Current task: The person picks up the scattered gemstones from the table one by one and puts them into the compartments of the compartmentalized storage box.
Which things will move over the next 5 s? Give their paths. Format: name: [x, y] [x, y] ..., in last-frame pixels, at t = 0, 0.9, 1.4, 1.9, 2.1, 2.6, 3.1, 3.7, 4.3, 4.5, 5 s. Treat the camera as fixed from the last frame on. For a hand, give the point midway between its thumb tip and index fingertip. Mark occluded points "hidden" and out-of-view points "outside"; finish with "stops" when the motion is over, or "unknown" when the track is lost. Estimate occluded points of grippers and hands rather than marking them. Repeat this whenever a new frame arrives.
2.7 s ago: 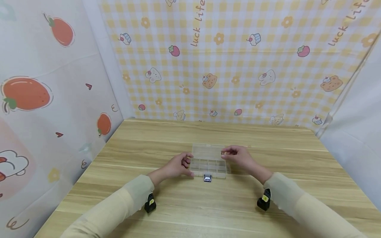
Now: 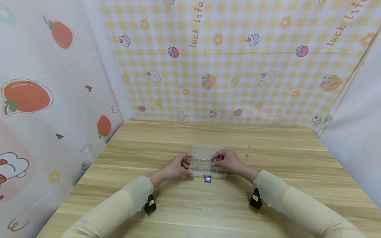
right hand: [209, 164] [209, 164] [214, 159] [224, 156] [229, 156] [242, 159] [255, 167] [260, 175] [258, 177] stops

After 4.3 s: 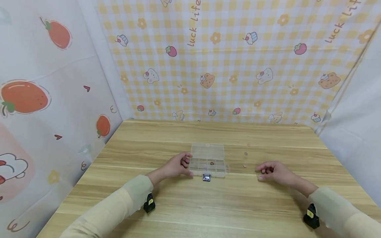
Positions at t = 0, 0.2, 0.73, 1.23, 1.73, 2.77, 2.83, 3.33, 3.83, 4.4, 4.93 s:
whitish translucent gemstone: [257, 176] [257, 176] [257, 176] [257, 175] [256, 174] [248, 164] [247, 163] [239, 157] [227, 157] [221, 159] [219, 161]
right hand: [257, 176] [257, 176] [256, 177] [256, 177] [256, 175] [247, 165] [246, 164] [237, 159] [226, 158] [219, 161] [218, 163]

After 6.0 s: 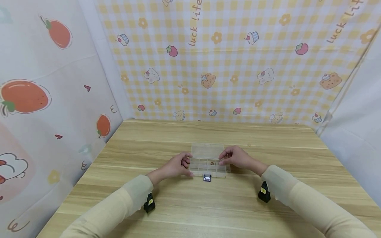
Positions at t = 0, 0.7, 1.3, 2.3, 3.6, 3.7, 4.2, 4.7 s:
right hand: [218, 163] [226, 158] [239, 158] [245, 166] [243, 167] [243, 167] [243, 167] [241, 164]

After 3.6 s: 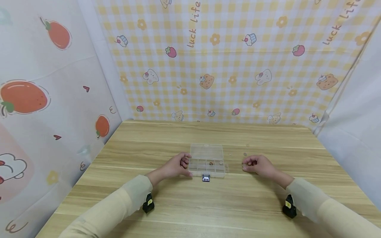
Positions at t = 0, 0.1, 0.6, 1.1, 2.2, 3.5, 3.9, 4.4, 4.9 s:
pale pink gemstone: [243, 166] [243, 166] [242, 166] [240, 162] [226, 159] [197, 162] [192, 163] [191, 166] [191, 168]
right hand: [241, 167] [241, 167] [242, 167] [240, 164] [225, 160] [195, 163] [191, 164] [189, 168] [188, 169]

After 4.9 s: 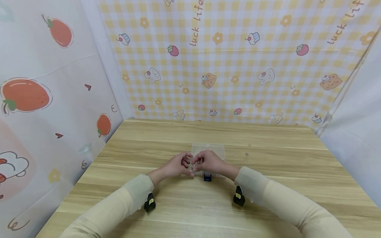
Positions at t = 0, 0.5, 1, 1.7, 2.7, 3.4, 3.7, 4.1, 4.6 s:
right hand: [190, 169] [190, 169] [196, 164] [216, 156] [245, 142] [249, 143] stops

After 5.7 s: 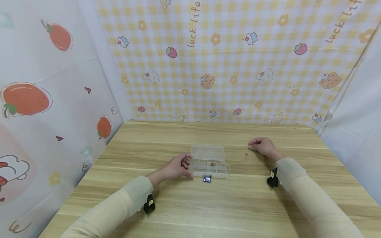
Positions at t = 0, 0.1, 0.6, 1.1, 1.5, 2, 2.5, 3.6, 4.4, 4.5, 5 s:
tiny clear gemstone: [248, 145] [248, 145] [245, 144] [239, 146] [233, 148] [224, 152] [215, 158] [202, 165] stops
right hand: [248, 146] [248, 146] [245, 145] [239, 146] [232, 149] [222, 154] [213, 160] [201, 167] stops

